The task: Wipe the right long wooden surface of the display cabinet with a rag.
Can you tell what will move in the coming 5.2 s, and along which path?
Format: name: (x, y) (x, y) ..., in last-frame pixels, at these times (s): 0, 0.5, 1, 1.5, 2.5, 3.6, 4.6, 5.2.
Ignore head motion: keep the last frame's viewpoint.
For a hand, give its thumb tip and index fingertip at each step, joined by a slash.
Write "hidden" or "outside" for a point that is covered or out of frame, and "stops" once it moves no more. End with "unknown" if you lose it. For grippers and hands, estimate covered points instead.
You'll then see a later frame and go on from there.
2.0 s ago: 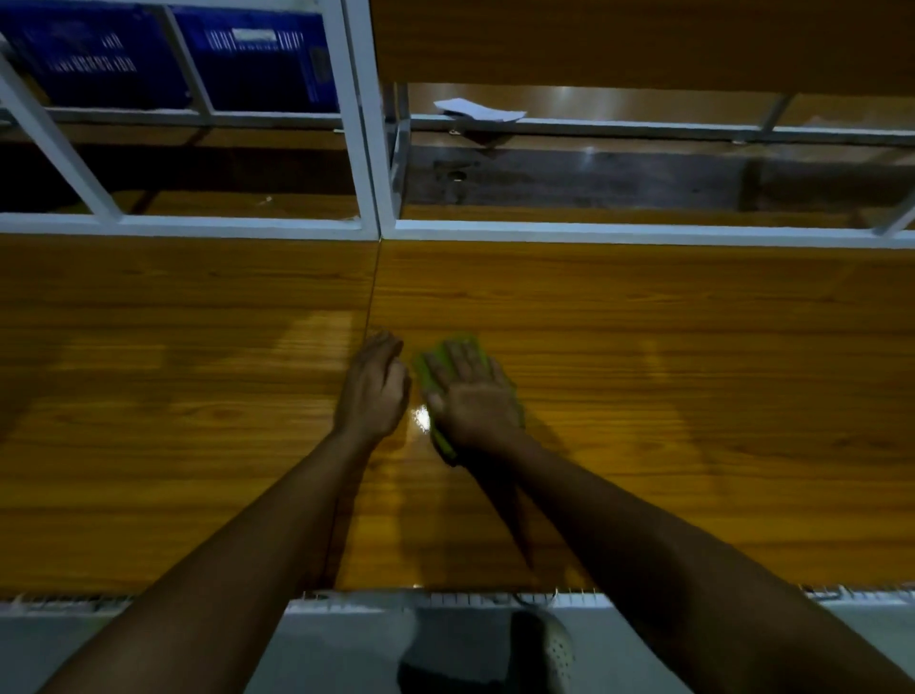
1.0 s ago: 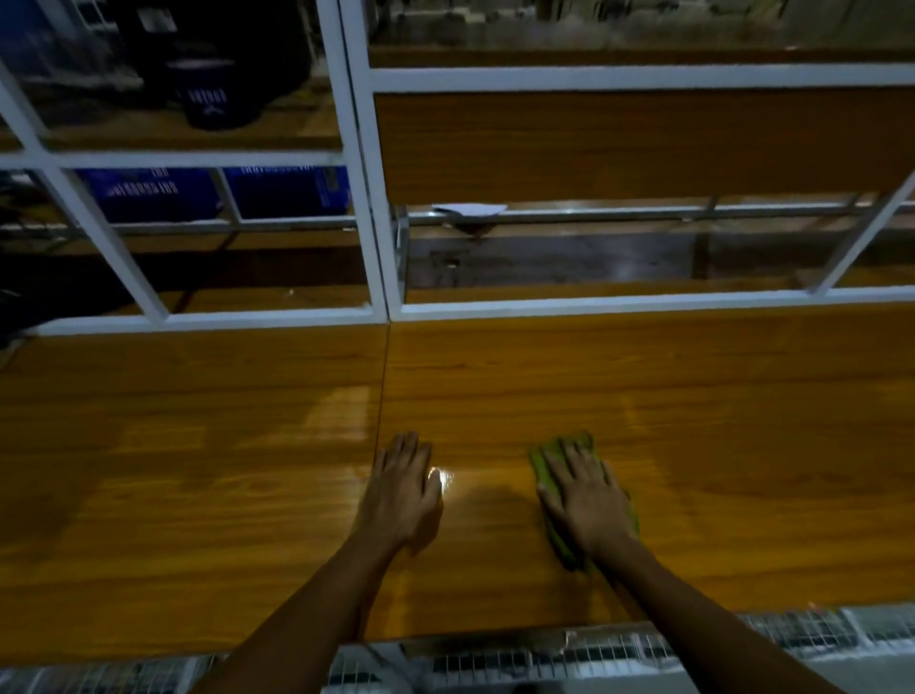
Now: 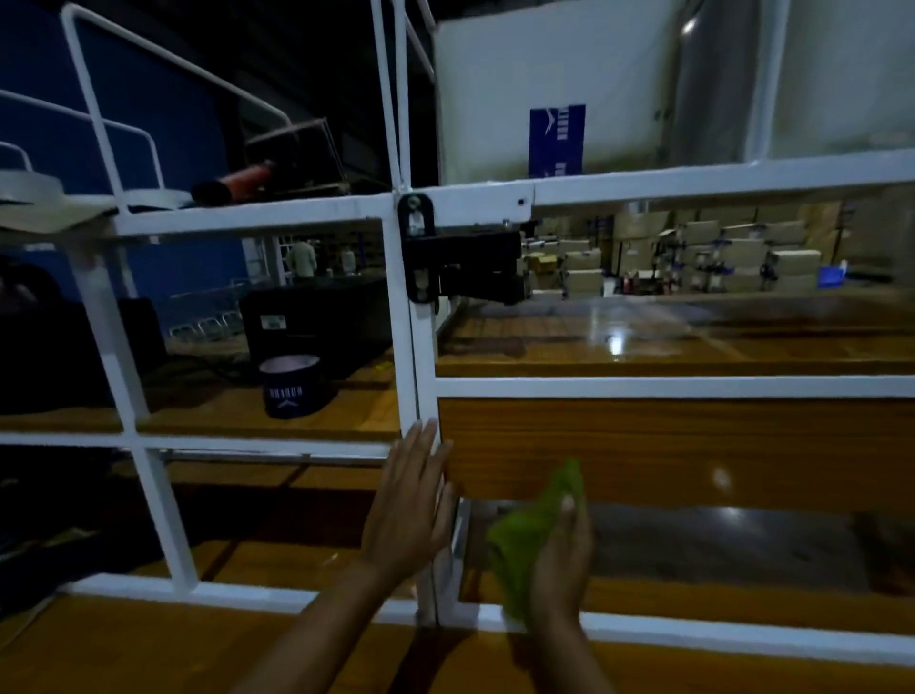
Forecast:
green rag: (532, 541) (494, 387) (541, 380) (592, 381) (527, 479) (654, 375) (615, 397) (642, 449)
left hand: (449, 474)/(446, 429) (446, 386)/(450, 348) (454, 386)/(462, 349) (459, 395)/(469, 351) (488, 406)/(487, 361) (525, 371)/(521, 364) (599, 359)/(609, 351) (623, 387)/(627, 344)
right hand: (566, 473)/(568, 453) (462, 355)/(465, 360) (520, 363)/(531, 353) (565, 376)/(605, 347) (500, 482)/(530, 449) (651, 339)/(651, 344) (588, 418)/(623, 378) (610, 450)/(654, 422)

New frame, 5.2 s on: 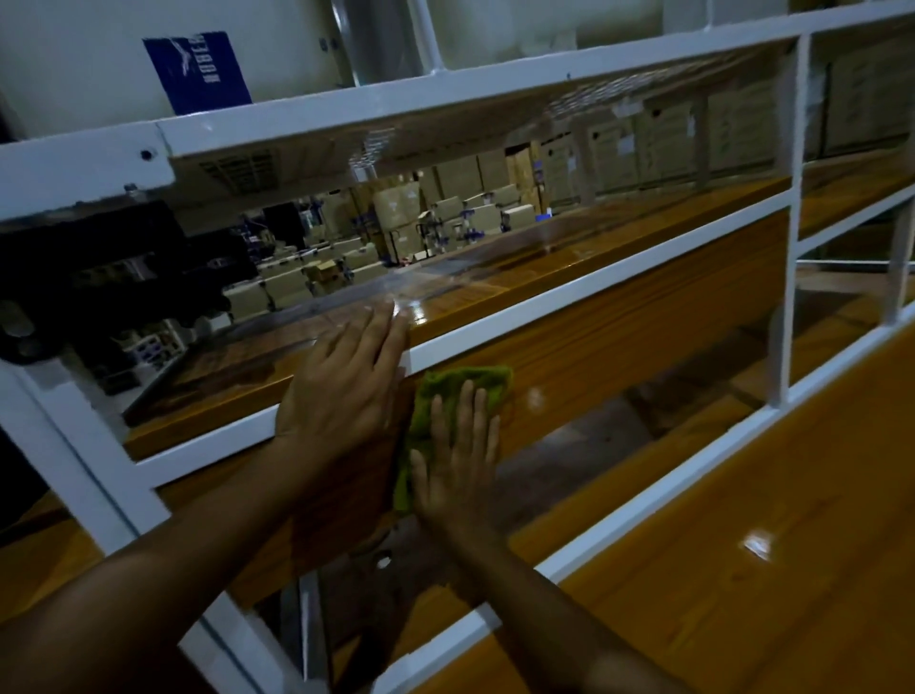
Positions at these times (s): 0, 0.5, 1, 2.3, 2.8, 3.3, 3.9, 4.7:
green rag: (450, 422) (471, 356) (492, 287) (496, 408) (525, 381) (553, 355) (563, 276) (607, 256)

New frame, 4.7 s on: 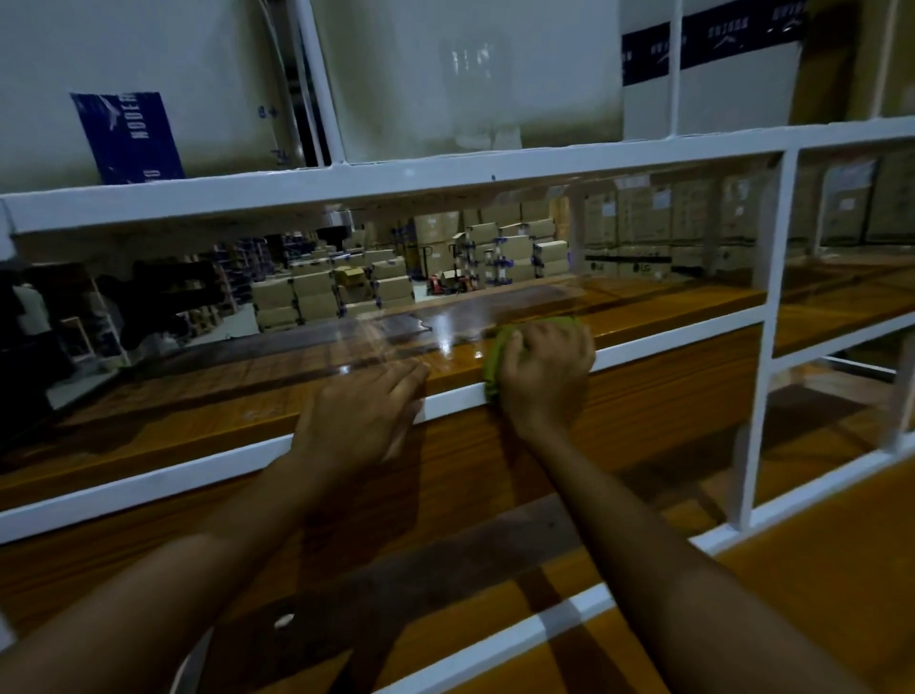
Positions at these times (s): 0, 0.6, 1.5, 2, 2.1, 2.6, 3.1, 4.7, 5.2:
green rag: (532, 358) (583, 422) (625, 417) (643, 356) (662, 329) (667, 305) (687, 307) (718, 298) (726, 311)
left hand: (418, 402)/(414, 373) (454, 401)/(449, 349) (554, 377)/(533, 338) (570, 358)/(553, 342) (575, 353)/(558, 348) (623, 329)/(593, 333) (659, 322)/(632, 319) (695, 302)/(663, 309) (706, 322)/(678, 316)
right hand: (511, 339)/(508, 339) (549, 423)/(587, 401) (600, 430)/(632, 393) (611, 361)/(648, 327) (627, 333)/(653, 305) (642, 289)/(655, 318) (683, 298)/(663, 298) (706, 279)/(700, 304) (717, 317)/(714, 278)

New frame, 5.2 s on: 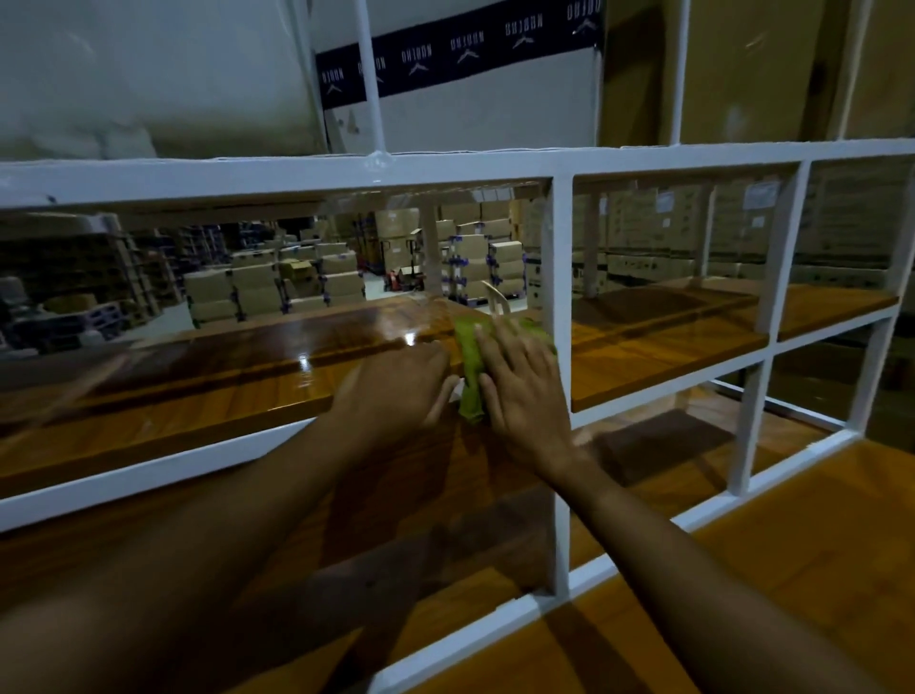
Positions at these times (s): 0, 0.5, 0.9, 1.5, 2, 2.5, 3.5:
green rag: (497, 363) (490, 456) (488, 498) outside outside outside outside
left hand: (458, 380)/(443, 368) (451, 397)/(454, 350) (451, 438)/(465, 371) outside outside outside outside
right hand: (485, 371)/(488, 324) (463, 467)/(484, 448) (486, 516)/(498, 496) outside outside outside outside

